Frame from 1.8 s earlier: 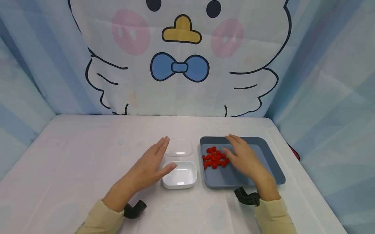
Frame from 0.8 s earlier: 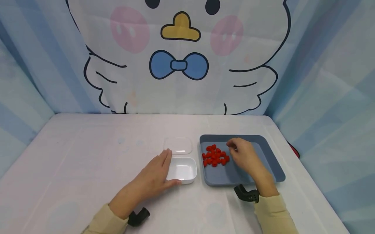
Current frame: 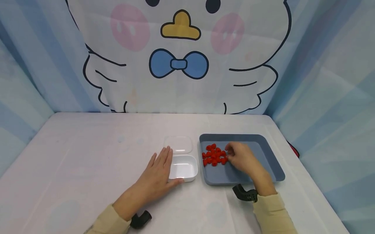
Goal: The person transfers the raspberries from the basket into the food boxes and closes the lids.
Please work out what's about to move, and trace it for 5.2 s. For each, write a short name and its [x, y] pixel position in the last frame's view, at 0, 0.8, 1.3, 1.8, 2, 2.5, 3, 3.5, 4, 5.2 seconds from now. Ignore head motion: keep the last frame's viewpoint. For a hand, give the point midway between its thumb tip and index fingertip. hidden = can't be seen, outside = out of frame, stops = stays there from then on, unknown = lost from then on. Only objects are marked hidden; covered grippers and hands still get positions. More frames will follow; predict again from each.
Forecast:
red raspberry: [227, 157] [226, 156] [225, 152] [221, 149] [217, 148] [206, 149] [196, 153] [188, 157] [182, 163] [183, 169]
right hand: [228, 153] [227, 157] [224, 152] [219, 149] [216, 148] [205, 149] [196, 153] [187, 158] [182, 163] [197, 151]

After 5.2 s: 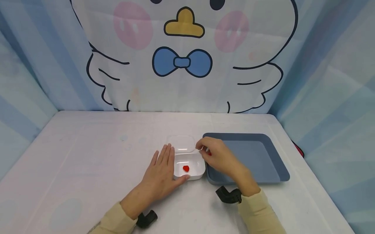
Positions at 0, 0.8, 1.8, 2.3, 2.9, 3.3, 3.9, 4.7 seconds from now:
right hand: [200, 150] [221, 141] [228, 148] [227, 152] [226, 152] [226, 152] [227, 150] [224, 146]

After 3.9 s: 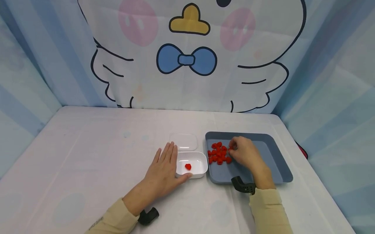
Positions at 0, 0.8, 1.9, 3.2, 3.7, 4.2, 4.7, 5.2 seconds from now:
red raspberry: [230, 149] [228, 145] [211, 148] [195, 158] [194, 164] stops
right hand: [230, 149] [227, 145] [209, 149] [194, 160] [192, 165] [194, 160] [206, 150] [216, 143]

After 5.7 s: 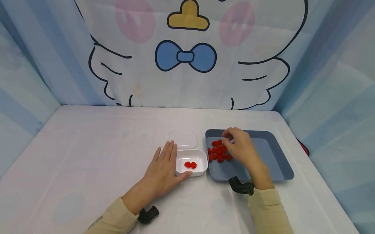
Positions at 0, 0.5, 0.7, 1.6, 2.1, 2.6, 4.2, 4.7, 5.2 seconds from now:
red raspberry: [223, 147] [223, 147] [223, 147] [224, 145] [226, 145] [228, 144] [229, 140] [226, 139] [221, 139]

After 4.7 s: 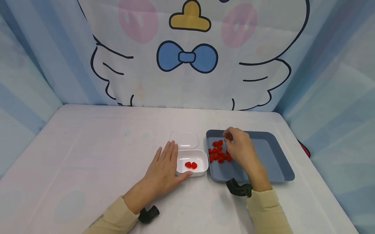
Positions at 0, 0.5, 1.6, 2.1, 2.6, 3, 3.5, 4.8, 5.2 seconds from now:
red raspberry: [226, 140] [222, 140] [213, 142] [208, 143] [201, 148] [196, 152] [192, 157] [186, 159] [186, 159]
right hand: [225, 138] [220, 139] [211, 142] [206, 143] [199, 148] [193, 153] [190, 157] [218, 139] [224, 137]

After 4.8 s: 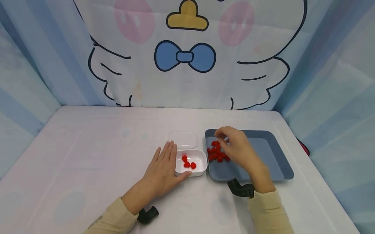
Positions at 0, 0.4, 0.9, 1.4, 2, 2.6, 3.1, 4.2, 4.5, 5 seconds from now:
red raspberry: [227, 151] [227, 151] [227, 151] [227, 151] [227, 151] [225, 148] [225, 148] [226, 144] [226, 143] [220, 142]
right hand: [217, 138] [223, 137] [226, 139] [225, 141] [226, 144] [225, 147] [225, 147] [225, 144] [223, 142] [217, 142]

